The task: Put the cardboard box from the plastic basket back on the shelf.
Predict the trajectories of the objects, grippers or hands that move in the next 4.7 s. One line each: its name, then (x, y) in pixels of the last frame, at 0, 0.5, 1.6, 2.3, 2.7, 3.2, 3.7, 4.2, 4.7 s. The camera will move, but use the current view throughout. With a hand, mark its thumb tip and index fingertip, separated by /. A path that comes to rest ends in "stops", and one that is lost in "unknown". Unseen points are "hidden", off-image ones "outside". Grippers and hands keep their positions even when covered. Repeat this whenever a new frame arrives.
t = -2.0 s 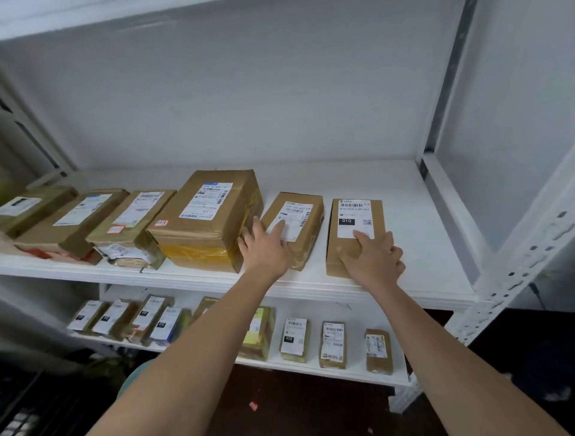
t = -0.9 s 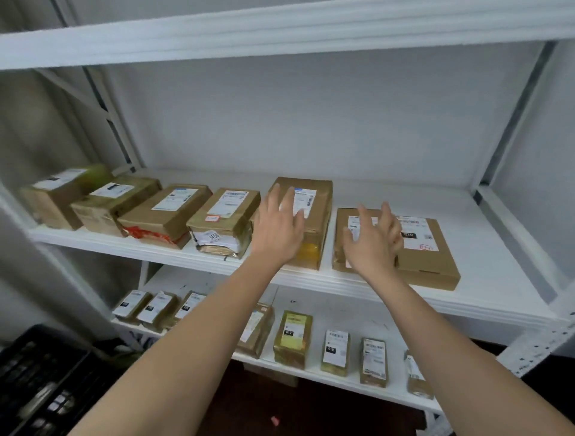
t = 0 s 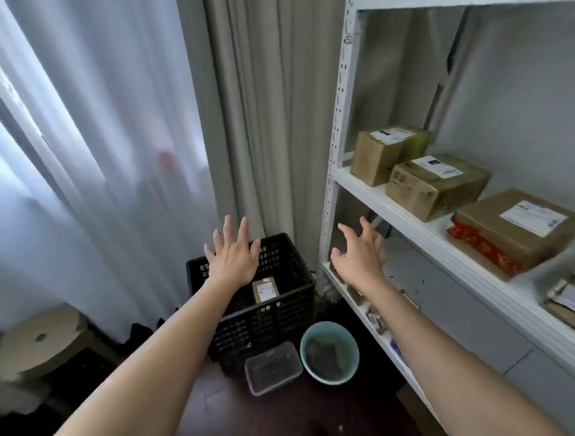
taped cardboard box with blue check mark on label: (265, 290) (265, 290) (263, 294) (250, 245) (262, 222) (299, 206) (476, 218) outside hidden
left hand: (257, 238)/(244, 216) (223, 227)/(214, 219) (254, 291)/(257, 301) (241, 245)/(245, 255) (250, 218)/(260, 230) (282, 191)/(296, 207) (449, 190)/(455, 212) outside outside
right hand: (335, 246)/(341, 223) (268, 233)/(269, 225) (271, 298)/(273, 299) (256, 241)/(260, 247) (273, 219)/(275, 230) (315, 206)/(314, 225) (507, 222)/(477, 242) outside unknown

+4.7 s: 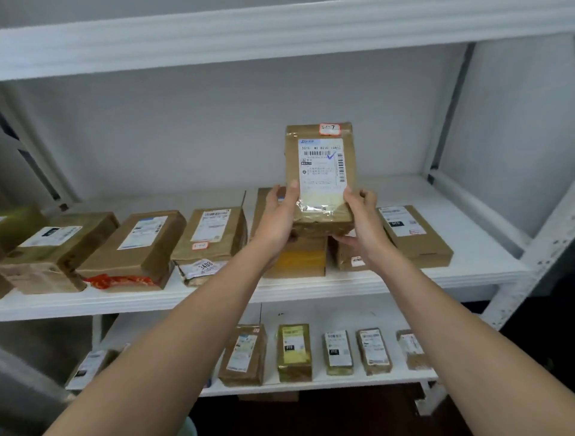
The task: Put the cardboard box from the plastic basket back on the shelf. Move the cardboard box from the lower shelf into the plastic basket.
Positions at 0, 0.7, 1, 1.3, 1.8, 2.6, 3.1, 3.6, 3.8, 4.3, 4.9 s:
taped cardboard box with blue check mark on label: (321, 178) (444, 173) (483, 188) (495, 209) (500, 208) (509, 209) (505, 217) hidden hidden hidden hidden
left hand: (298, 173)/(288, 180) (417, 186)/(401, 191) (446, 209)/(455, 204) (461, 227)/(470, 225) (459, 227)/(471, 219) (432, 222)/(438, 216) (363, 214)/(368, 204) (197, 268)/(179, 239) (92, 324)/(60, 297) outside outside
right hand: (345, 189)/(347, 194) (464, 170)/(455, 178) (497, 185)/(484, 194) (505, 212)/(491, 212) (497, 215)/(488, 209) (470, 212)/(465, 205) (410, 219)/(404, 195) (257, 249)/(246, 213) (177, 296)/(161, 260) (72, 369)/(54, 355) (60, 405)/(55, 398)

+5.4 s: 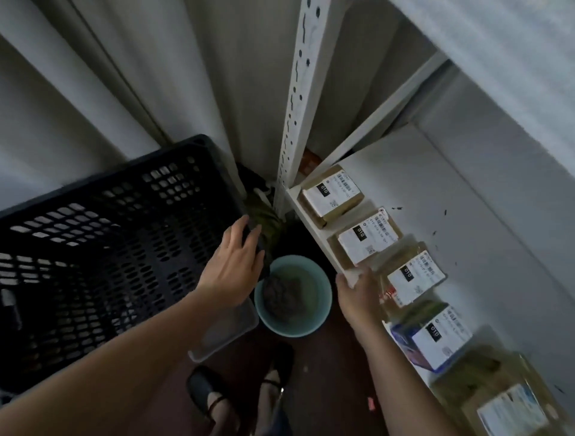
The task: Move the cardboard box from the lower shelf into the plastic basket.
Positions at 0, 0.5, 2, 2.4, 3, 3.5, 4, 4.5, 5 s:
small cardboard box with 010 label: (330, 195) (333, 194) (231, 177) (128, 245) (162, 277) (156, 275) stops
small cardboard box with red-edged 010 label: (365, 239) (367, 237) (292, 195) (186, 228) (216, 248) (222, 247) stops
long cardboard box with red tape: (410, 279) (410, 279) (410, 279) (410, 279) (410, 279) (410, 279) (410, 279) (410, 279) (398, 281)
left hand: (264, 247)/(257, 219) (309, 194)/(300, 174) (203, 182)/(208, 185) (111, 262)/(114, 259) (157, 280)/(113, 295) (171, 260)/(155, 248) (279, 280)/(279, 262) (366, 289)/(360, 269) (377, 291)/(368, 289)
right hand: (339, 272)/(360, 265) (356, 239)/(368, 249) (298, 223)/(299, 207) (189, 244)/(209, 220) (211, 253)/(229, 230) (244, 270)/(249, 243) (345, 314)/(359, 289) (392, 320)/(412, 300) (387, 322)/(400, 299)

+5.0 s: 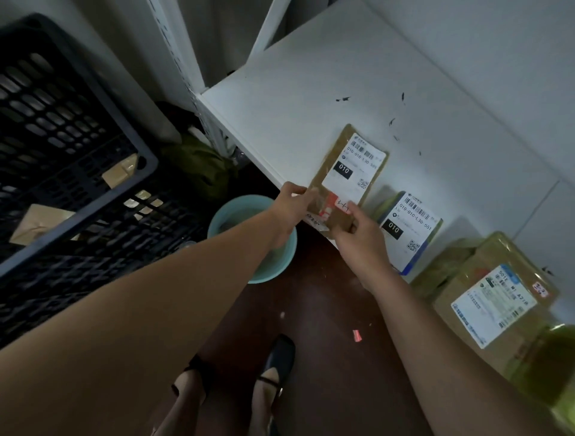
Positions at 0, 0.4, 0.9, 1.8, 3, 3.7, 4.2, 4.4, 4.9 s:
long cardboard box with red tape: (346, 178) (318, 167) (112, 106) outside hidden hidden outside stops
small blue and green box: (406, 231) (406, 231) (406, 231) (406, 231) (406, 231) (387, 226) (321, 192) (236, 151) outside
left hand: (315, 189)/(309, 192) (294, 199)/(274, 194) (46, 173)/(80, 164) outside (304, 237)/(293, 211) (373, 242)/(371, 248) (303, 206)/(294, 218) (190, 169)/(191, 179) outside
right hand: (332, 224)/(349, 196) (329, 205)/(330, 194) (92, 138)/(121, 92) outside (381, 268)/(405, 232) (396, 255)/(398, 238) (348, 224)/(351, 193) (246, 181)/(252, 144) outside

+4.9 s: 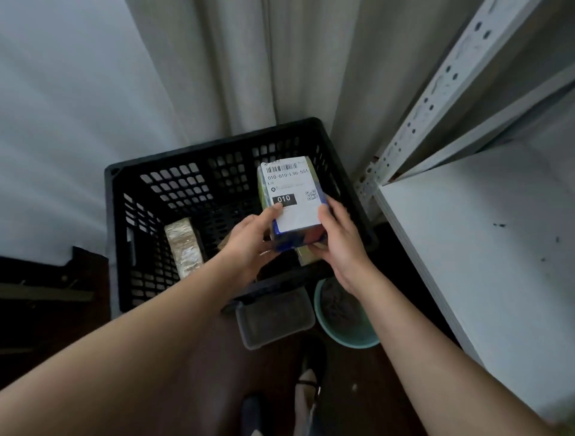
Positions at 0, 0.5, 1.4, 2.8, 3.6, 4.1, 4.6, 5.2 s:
small blue and green box: (293, 201) (261, 213) (263, 226) (274, 238) stops
wide cardboard box with blue-topped label: hidden hidden hidden outside (538, 392) (411, 303) (289, 209) (246, 205)
left hand: (281, 205)/(279, 214) (276, 207)/(262, 220) (265, 221)/(257, 224) outside/(567, 417) outside/(542, 430) (434, 374)/(412, 365) (273, 266)/(257, 267) (248, 233)/(227, 220)
right hand: (319, 206)/(314, 193) (285, 209)/(278, 204) (287, 226)/(286, 212) outside outside (481, 401)/(492, 367) (332, 271)/(328, 244) (288, 210)/(300, 186)

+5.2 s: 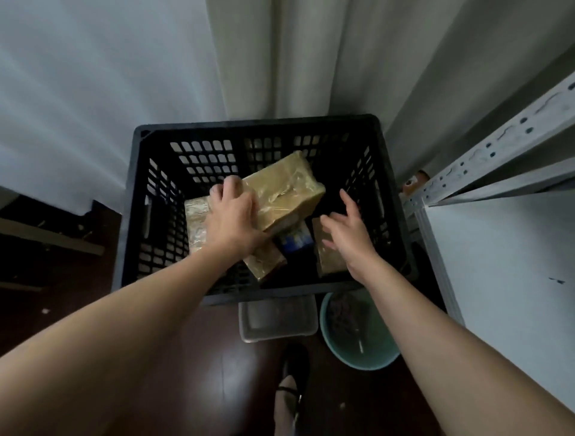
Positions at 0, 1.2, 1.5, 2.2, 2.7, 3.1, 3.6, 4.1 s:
wide cardboard box with blue-topped label: (274, 196) (302, 176) stops
yellow-taped box with 010 label: outside outside outside outside outside outside outside (528, 432)
left hand: (272, 231)/(252, 212) (315, 239)/(318, 199) (367, 327)/(377, 279) outside outside unknown
right hand: (322, 216)/(340, 190) (360, 262)/(384, 219) (406, 371)/(437, 324) outside outside unknown

